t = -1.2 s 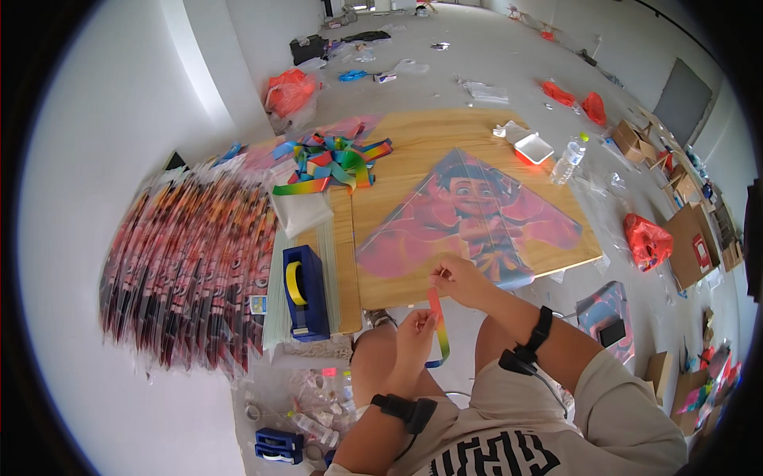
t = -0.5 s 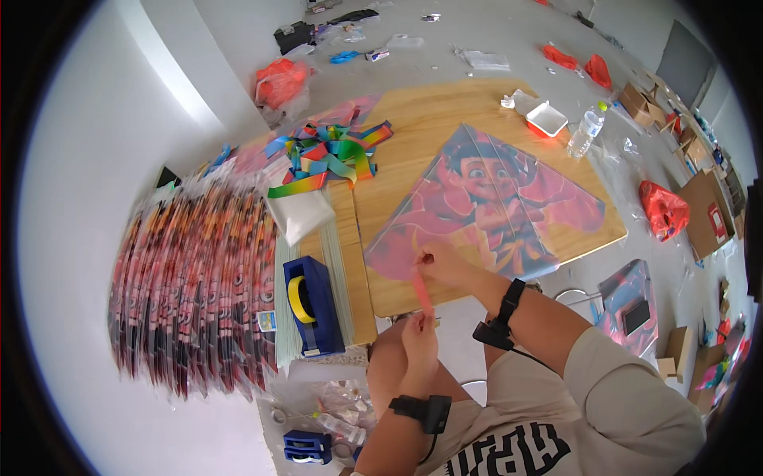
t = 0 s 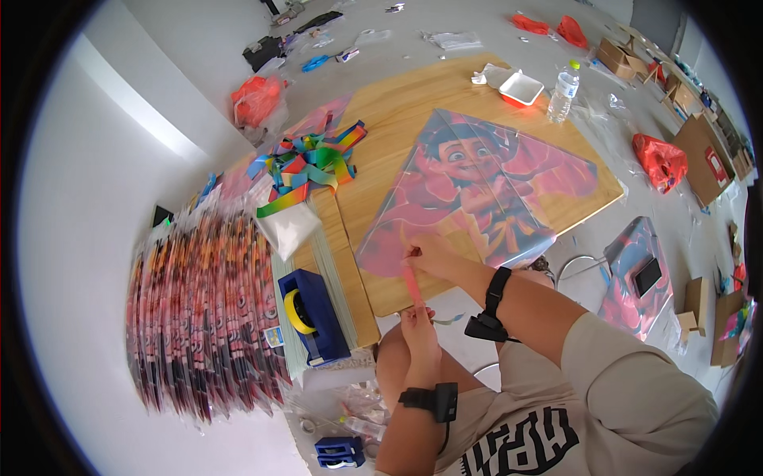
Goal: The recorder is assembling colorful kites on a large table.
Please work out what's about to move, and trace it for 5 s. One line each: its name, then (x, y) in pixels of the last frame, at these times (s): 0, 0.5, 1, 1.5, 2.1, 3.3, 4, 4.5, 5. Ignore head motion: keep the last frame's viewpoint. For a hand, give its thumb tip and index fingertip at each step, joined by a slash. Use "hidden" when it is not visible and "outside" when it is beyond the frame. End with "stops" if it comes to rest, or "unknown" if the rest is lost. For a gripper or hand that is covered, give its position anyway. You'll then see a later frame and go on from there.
left hand: (418, 302)/(421, 307) (418, 302)/(420, 306) (419, 302)/(422, 306) (417, 302)/(421, 306) (416, 302)/(421, 307) (424, 311)/(408, 294) (362, 355)/(367, 341) (371, 254)/(373, 251) (312, 204)/(311, 201)
right hand: (406, 263)/(409, 257) (405, 264)/(408, 260) (406, 265)/(409, 260) (405, 265)/(411, 261) (406, 265)/(412, 262) (448, 308)/(430, 287) (578, 280)/(570, 270) (582, 284)/(575, 279) (578, 273)/(575, 270)

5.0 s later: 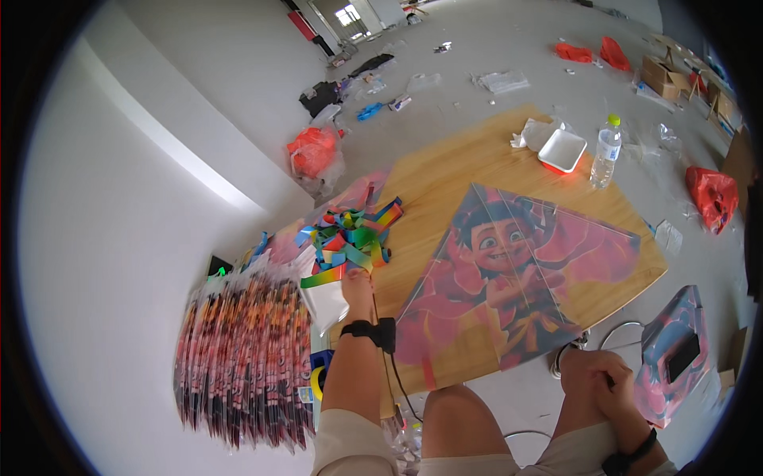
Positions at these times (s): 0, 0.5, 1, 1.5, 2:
left hand: (359, 273)/(359, 269) (369, 235)/(372, 219) (385, 229)/(382, 227) (381, 226)/(380, 219) (381, 222)/(375, 222)

